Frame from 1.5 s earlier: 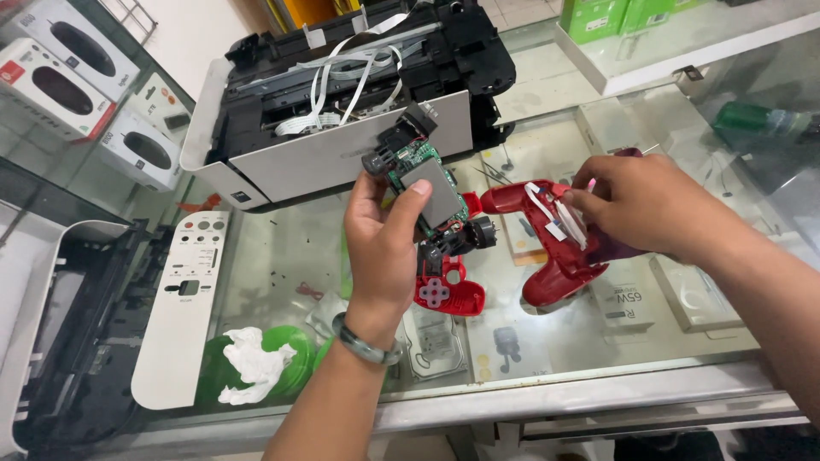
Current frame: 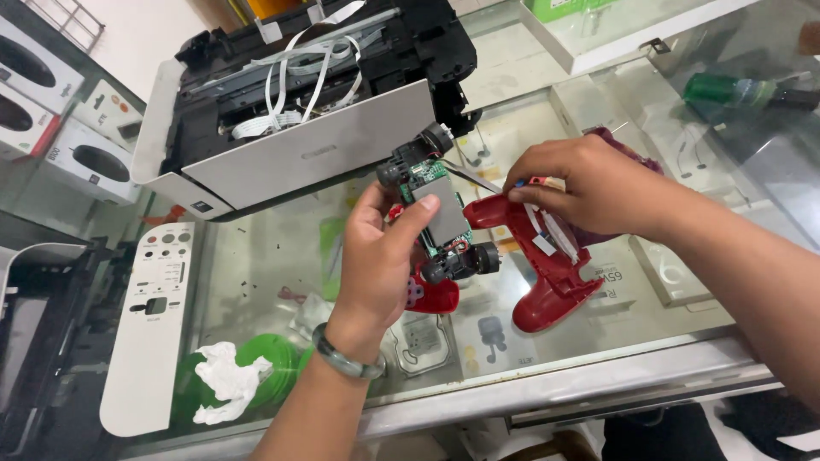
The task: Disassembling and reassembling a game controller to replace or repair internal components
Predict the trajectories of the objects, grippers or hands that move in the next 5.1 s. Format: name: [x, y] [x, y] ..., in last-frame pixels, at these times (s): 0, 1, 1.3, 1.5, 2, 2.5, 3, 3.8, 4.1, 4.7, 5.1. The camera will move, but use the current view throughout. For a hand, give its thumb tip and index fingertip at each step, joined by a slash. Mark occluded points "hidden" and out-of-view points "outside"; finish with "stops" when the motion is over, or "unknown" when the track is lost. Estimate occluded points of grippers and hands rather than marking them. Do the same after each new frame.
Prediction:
black controller inner assembly with circuit board and battery: [436, 209] [465, 228] [469, 228] [468, 229] [464, 230] [475, 278] [467, 284] [434, 252] [434, 243] [445, 244] [449, 248]
red controller back shell with ribbon cable: [543, 260] [529, 264] [523, 258] [522, 258] [521, 258] [534, 250] [539, 283] [535, 271] [566, 242] [578, 235] [569, 255]
left hand: [431, 198]/[417, 180] [472, 225]/[458, 204] [476, 228]/[453, 216] [476, 229]/[456, 217] [470, 229]/[453, 210] [484, 269]/[477, 261] [481, 273]/[472, 260] [438, 230]/[439, 219] [434, 222]/[440, 211] [445, 238]/[452, 213] [456, 252]/[454, 220]
right hand: [514, 196]/[508, 193] [517, 218]/[509, 175] [522, 212]/[532, 204] [521, 215]/[522, 205] [535, 205]/[533, 185] [543, 193]/[528, 179] [519, 231]/[511, 220] [525, 203]/[522, 210] [531, 168]/[521, 150] [554, 176]/[539, 174] [543, 205]/[527, 216]

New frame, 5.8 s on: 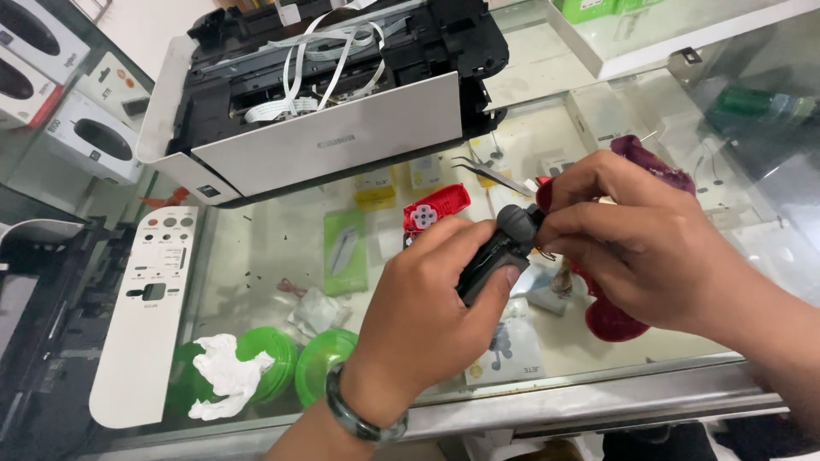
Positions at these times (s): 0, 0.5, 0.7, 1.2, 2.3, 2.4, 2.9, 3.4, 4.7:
black controller inner assembly with circuit board and battery: [493, 257] [496, 258] [498, 257] [494, 254] [450, 221] [450, 223] [452, 223] [450, 219] [466, 229]
red controller back shell with ribbon cable: [602, 292] [605, 295] [581, 298] [576, 295] [565, 285] [565, 284] [567, 285] [565, 289] [589, 265]
left hand: [509, 270]/[502, 233] [507, 273]/[502, 235] [508, 272]/[502, 231] [508, 267]/[501, 227] [458, 228]/[443, 192] [459, 227]/[444, 191] [462, 228]/[445, 194] [459, 224]/[443, 193] [477, 236]/[461, 202]
right hand: [559, 232]/[543, 242] [551, 243]/[540, 245] [553, 241]/[544, 242] [552, 232]/[543, 228] [538, 256]/[533, 230] [530, 250]/[520, 231] [520, 251]/[503, 237] [508, 249]/[501, 238] [582, 199]/[536, 202]

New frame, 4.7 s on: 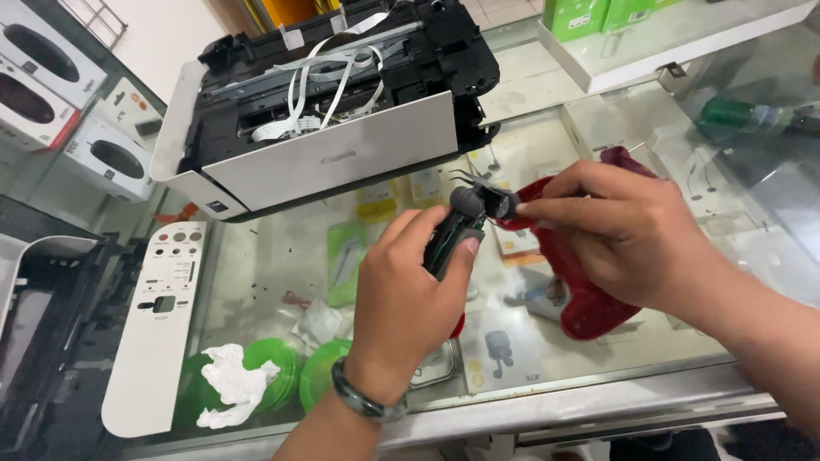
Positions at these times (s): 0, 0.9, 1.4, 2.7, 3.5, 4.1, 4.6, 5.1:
black controller inner assembly with circuit board and battery: [457, 237] [480, 246] [487, 249] [467, 242] [479, 247] stops
red controller back shell with ribbon cable: [574, 269] [530, 293] [527, 293] [574, 283] [550, 288] stops
left hand: [468, 243]/[453, 211] [490, 259]/[474, 219] [496, 260]/[484, 223] [483, 248]/[468, 216] [496, 256]/[478, 221] [498, 258]/[484, 227] stops
right hand: [566, 207]/[523, 210] [542, 217]/[530, 217] [535, 220]/[537, 220] [571, 214]/[550, 227] [543, 242]/[536, 227] [547, 241]/[578, 248] [543, 239]/[584, 241] [550, 237]/[588, 224]

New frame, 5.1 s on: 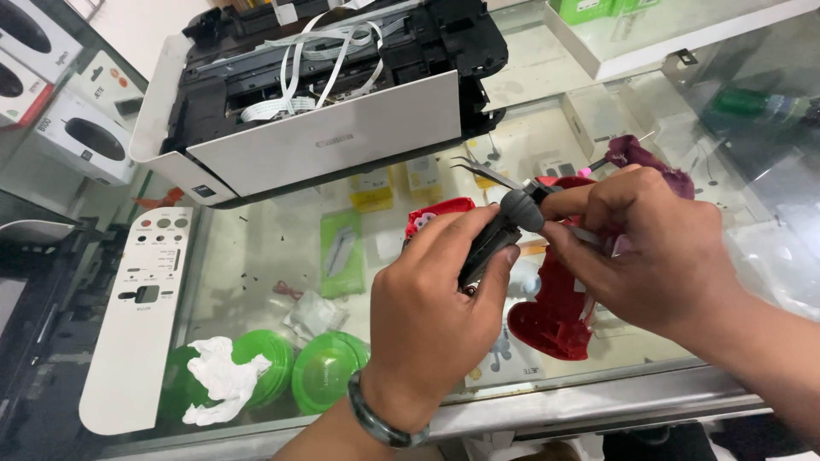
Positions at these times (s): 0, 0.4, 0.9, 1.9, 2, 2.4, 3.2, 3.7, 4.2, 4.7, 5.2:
black controller inner assembly with circuit board and battery: [493, 241] [496, 241] [496, 243] [501, 245] [499, 244] [493, 241] [470, 222] [443, 205] [448, 202] [449, 204] [442, 201]
red controller back shell with ribbon cable: [557, 284] [557, 284] [554, 286] [554, 290] [552, 285] [551, 286] [543, 281] [561, 295] [561, 296] [537, 287] [537, 282]
left hand: [509, 250]/[497, 213] [508, 251]/[500, 211] [509, 253]/[501, 214] [514, 256]/[505, 217] [511, 255]/[504, 218] [511, 252]/[494, 210] [487, 230]/[464, 190] [458, 207]/[437, 174] [459, 204]/[439, 171] [460, 204]/[438, 170] [457, 196]/[422, 166]
right hand: [560, 226]/[602, 212] [563, 222]/[609, 209] [557, 222]/[606, 209] [563, 218]/[604, 218] [559, 222]/[598, 215] [575, 212]/[564, 219] [561, 222]/[579, 203] [638, 221]/[634, 223] [575, 240]/[556, 236] [542, 220]/[560, 244] [580, 173]/[556, 173]

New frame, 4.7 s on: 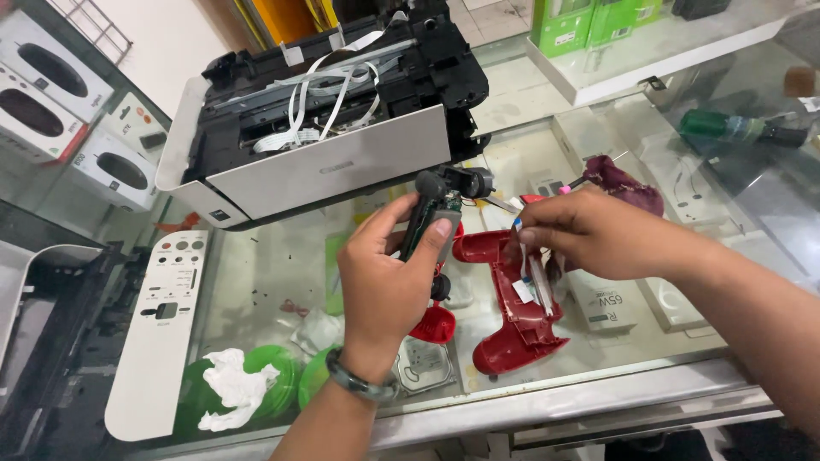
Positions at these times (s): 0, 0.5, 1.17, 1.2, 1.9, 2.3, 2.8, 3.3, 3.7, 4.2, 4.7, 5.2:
black controller inner assembly with circuit board and battery: [434, 224] [428, 222] [430, 218] [432, 219] [452, 181] [460, 212] [462, 232] [468, 234] [476, 239] [478, 242] [483, 244] [487, 244]
red controller back shell with ribbon cable: [516, 297] [520, 293] [521, 292] [522, 294] [524, 293] [532, 262] [538, 259] [528, 285] [527, 292] [527, 295] [525, 301] [530, 304]
left hand: [443, 224]/[424, 196] [441, 218]/[411, 192] [442, 215]/[411, 188] [443, 215]/[411, 189] [458, 181]/[430, 154] [468, 220]/[452, 194] [473, 238]/[461, 214] [484, 242]/[471, 215] [486, 251]/[478, 215] [487, 254]/[478, 217] [487, 257]/[481, 228] [490, 261]/[480, 225]
right hand: [521, 237]/[539, 258] [553, 195]/[532, 195] [503, 250]/[494, 243] [502, 251]/[495, 245] [516, 225]/[502, 235] [527, 215]/[520, 199] [543, 199]/[542, 202] [530, 231]/[543, 209] [529, 234]/[565, 208] [534, 235]/[574, 223] [537, 236]/[580, 223] [535, 241]/[584, 228]

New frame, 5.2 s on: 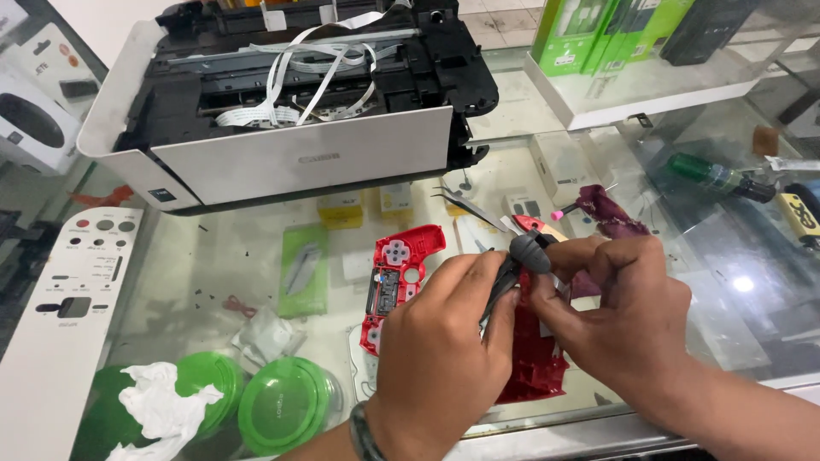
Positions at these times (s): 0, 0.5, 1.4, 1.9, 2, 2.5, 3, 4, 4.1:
black controller inner assembly with circuit board and battery: [507, 277] [512, 276] [493, 265] [491, 264] [489, 261] [483, 247] [475, 256] [493, 264] [495, 266]
red controller back shell with ribbon cable: [533, 342] [533, 337] [525, 321] [526, 323] [530, 319] [529, 303] [540, 272] [542, 250] [542, 252]
left hand: [508, 296]/[502, 255] [508, 294]/[506, 259] [498, 278]/[492, 247] [503, 276]/[491, 242] [501, 272]/[487, 238] [497, 255]/[479, 224] [479, 243]/[454, 229] [505, 257]/[470, 240] [506, 260]/[471, 238]
right hand: [546, 273]/[608, 269] [549, 268]/[609, 268] [557, 266]/[547, 291] [532, 265]/[529, 275] [531, 262]/[536, 271] [522, 213]/[534, 267] [547, 210]/[505, 222] [538, 268]/[549, 219] [540, 264]/[544, 221]

